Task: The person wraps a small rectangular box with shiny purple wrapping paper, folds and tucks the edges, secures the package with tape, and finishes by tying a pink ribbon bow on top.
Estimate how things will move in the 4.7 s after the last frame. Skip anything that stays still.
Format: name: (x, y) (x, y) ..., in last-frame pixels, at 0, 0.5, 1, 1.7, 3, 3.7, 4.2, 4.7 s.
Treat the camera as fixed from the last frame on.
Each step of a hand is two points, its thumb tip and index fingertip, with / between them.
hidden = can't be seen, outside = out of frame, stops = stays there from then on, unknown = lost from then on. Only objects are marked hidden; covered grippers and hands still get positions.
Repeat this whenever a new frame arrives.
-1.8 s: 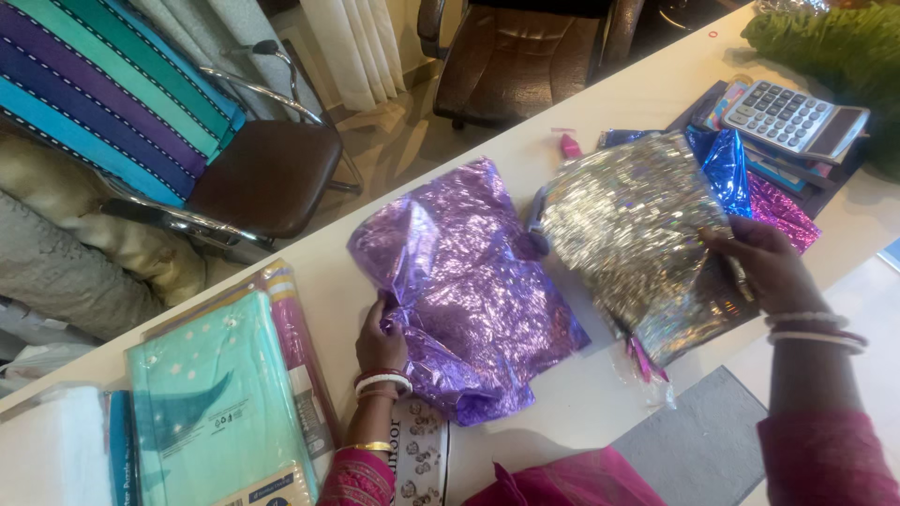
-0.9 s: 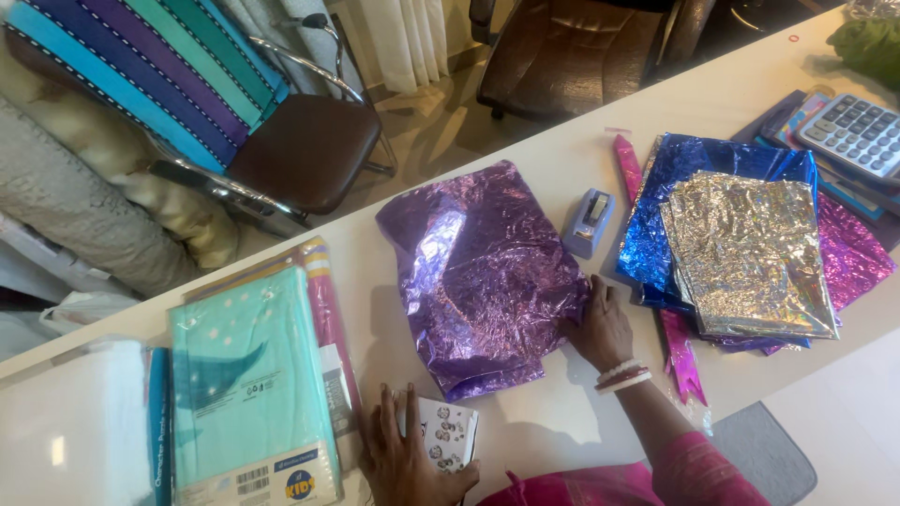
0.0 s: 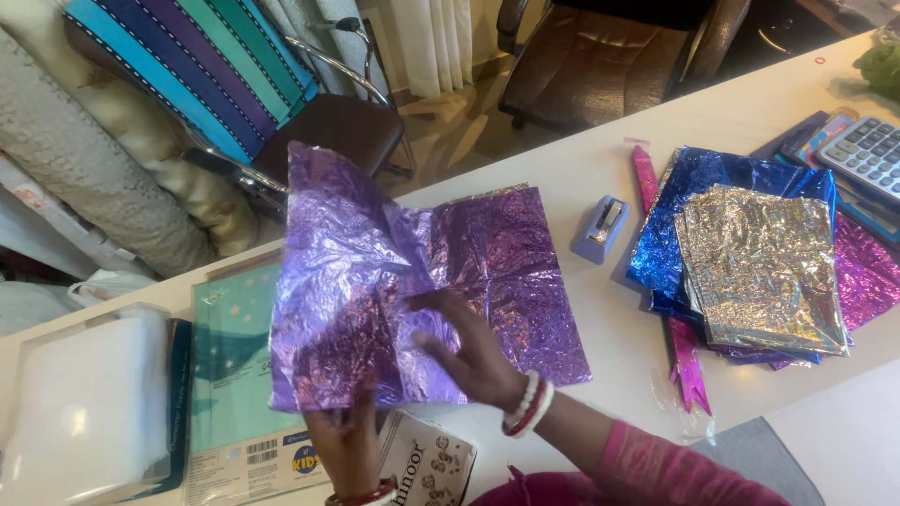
shiny purple wrapping paper: (422, 292) (441, 303) (446, 310) (477, 293) (495, 283) stops
small white Kohinoor box: (425, 464) (425, 464) (425, 464) (425, 464) (425, 464) (435, 460) (481, 285) (482, 262)
lavender tape dispenser: (602, 229) (602, 229) (603, 219) (613, 210) (641, 214) stops
left hand: (371, 395)/(332, 369) (335, 379)/(314, 371) (339, 413)/(308, 403) (386, 387)/(366, 354) (375, 429)/(354, 422) (359, 418)/(373, 398) (459, 302)/(425, 283) (473, 293)/(437, 264)
right hand: (412, 342)/(408, 307) (553, 386)/(549, 313) (569, 234)/(636, 207) (601, 240)/(640, 194) (464, 415)/(464, 407) (483, 475)/(477, 381) (495, 314)/(534, 302) (498, 306)/(525, 283)

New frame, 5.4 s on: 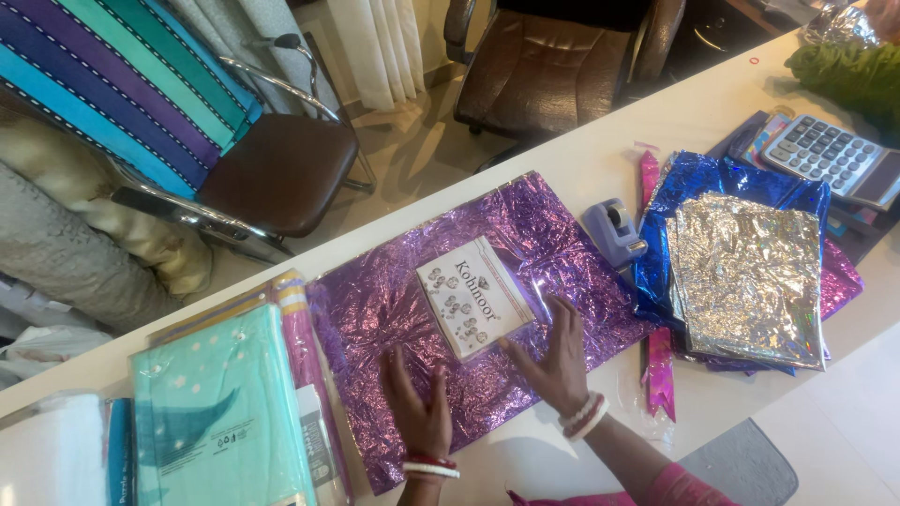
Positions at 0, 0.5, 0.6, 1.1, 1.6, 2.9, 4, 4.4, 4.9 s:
shiny purple wrapping paper: (475, 318) (476, 320) (474, 328) (498, 361) (530, 329) (509, 367) (508, 373) (506, 377) (495, 376)
small white Kohinoor box: (474, 297) (474, 297) (474, 297) (474, 297) (474, 297) (470, 354) (463, 366) (464, 373) hidden
left hand: (436, 366)/(391, 346) (404, 414)/(349, 396) (392, 417)/(348, 412) (404, 431)/(389, 409) (514, 334)/(466, 288) (445, 359)/(404, 327) (489, 380)/(474, 331) (505, 386)/(474, 330) (510, 385)/(474, 333)
right hand: (501, 341)/(546, 295) (469, 454)/(470, 449) (480, 466)/(477, 461) outside/(483, 473) (542, 441)/(547, 388) (475, 379)/(500, 347) (487, 348)/(500, 357) (564, 347)/(602, 315) (535, 339)/(541, 315)

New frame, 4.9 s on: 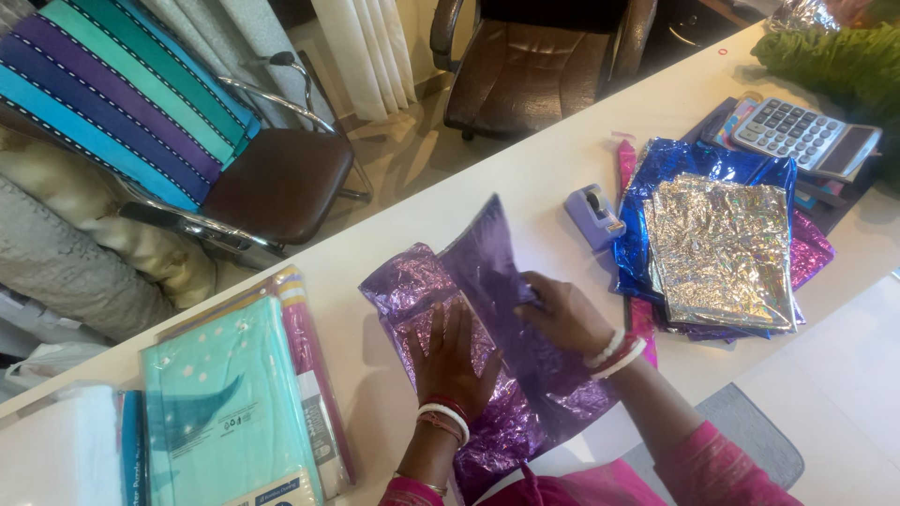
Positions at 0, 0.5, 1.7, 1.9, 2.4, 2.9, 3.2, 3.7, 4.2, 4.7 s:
shiny purple wrapping paper: (485, 351) (453, 363) (455, 360) (449, 363) (470, 340) (482, 309) (480, 311) (472, 329) (476, 326) (461, 319)
left hand: (496, 353)/(461, 307) (473, 357)/(457, 318) (434, 311)/(428, 285) (460, 320)/(407, 286) (407, 330)/(371, 295) (466, 354)/(458, 314) (461, 353)/(455, 316) (461, 375)/(449, 338) (462, 374)/(450, 341) (460, 363)/(445, 333)
right hand: (518, 310)/(523, 288) (452, 357)/(445, 303) (460, 359)/(446, 315) (426, 378)/(420, 339) (458, 403)/(434, 327) (494, 364)/(470, 324) (509, 359)/(512, 337) (597, 266)/(608, 281) (575, 271)/(581, 263) (606, 217)/(613, 217)

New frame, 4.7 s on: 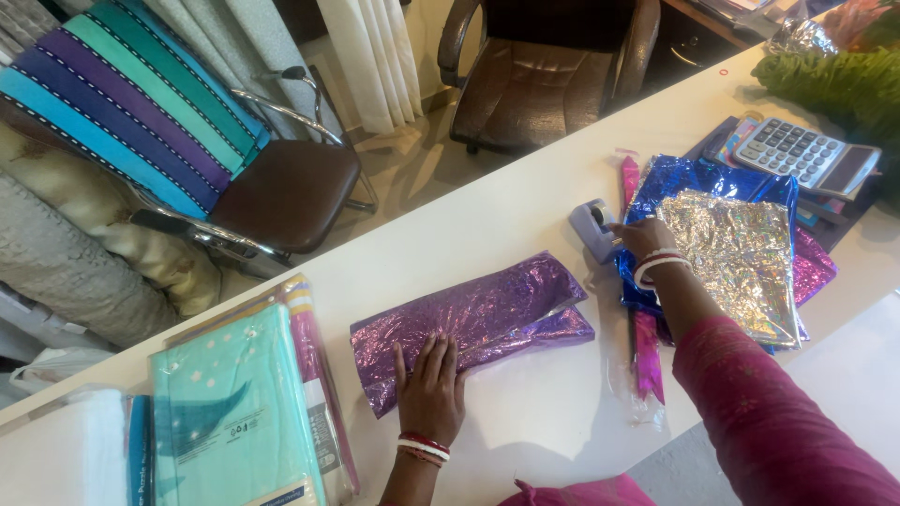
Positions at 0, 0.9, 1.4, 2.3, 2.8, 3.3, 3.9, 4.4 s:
right hand: (612, 227)/(619, 227) (626, 247)/(626, 254) (623, 255)/(622, 259) (505, 324)/(510, 337) (512, 338)/(541, 336) (624, 230)/(630, 233) (618, 223)/(621, 230) (632, 233)/(629, 238)

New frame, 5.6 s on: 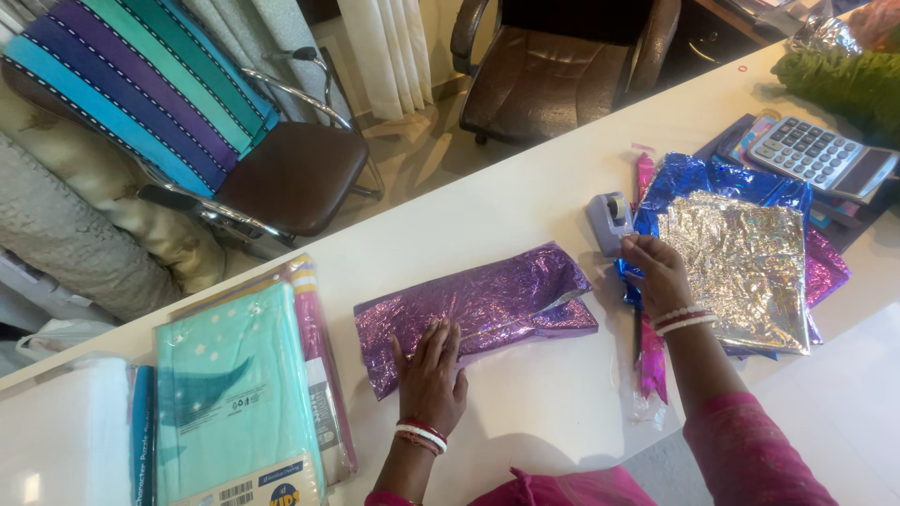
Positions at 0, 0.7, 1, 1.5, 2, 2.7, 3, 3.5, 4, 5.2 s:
shiny purple wrapping paper: (472, 311) (475, 315) (472, 315) (472, 314) (475, 319) (454, 315) (491, 339) (492, 357) (502, 380) (502, 398)
left hand: (461, 370)/(453, 323) (441, 360)/(416, 310) (435, 365)/(444, 332) (439, 368)/(446, 336) (465, 412)/(444, 377) (464, 370)/(405, 308) (496, 388)/(422, 323) (482, 406)/(420, 336) (474, 415)/(462, 366) (491, 414)/(476, 390)
right hand: (628, 244)/(623, 244) (451, 342)/(461, 318) (450, 341)/(469, 315) (469, 366)/(488, 335) (493, 362)/(465, 258) (494, 376)/(515, 314) (518, 399)/(572, 292) (518, 435)/(544, 421) (512, 459)/(524, 454) (494, 438)/(505, 413)

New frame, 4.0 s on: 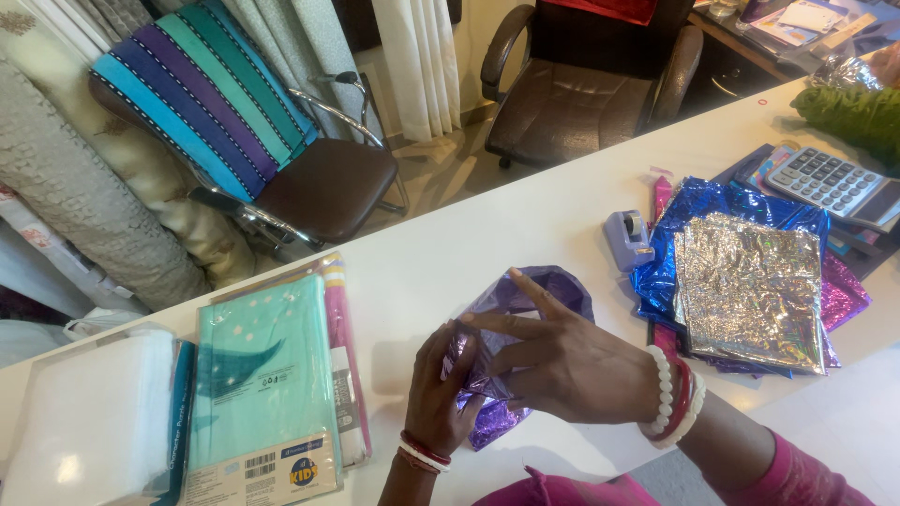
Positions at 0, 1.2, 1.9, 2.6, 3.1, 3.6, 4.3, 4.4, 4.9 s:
shiny purple wrapping paper: (509, 349) (508, 361) (492, 369) (488, 377) stops
left hand: (482, 389)/(473, 338) (498, 380)/(485, 357) (468, 388)/(454, 375) (487, 385)/(474, 364) (482, 370)/(485, 364) (480, 365)/(486, 345) (480, 359)/(482, 318) (477, 357)/(479, 317) (468, 378)/(464, 373)
right hand: (514, 406)/(525, 402) (499, 389)/(510, 370) (543, 351)/(565, 304) (501, 382)/(505, 334) (503, 373)/(494, 339) (498, 375)/(488, 360) (489, 382)/(492, 361) stops

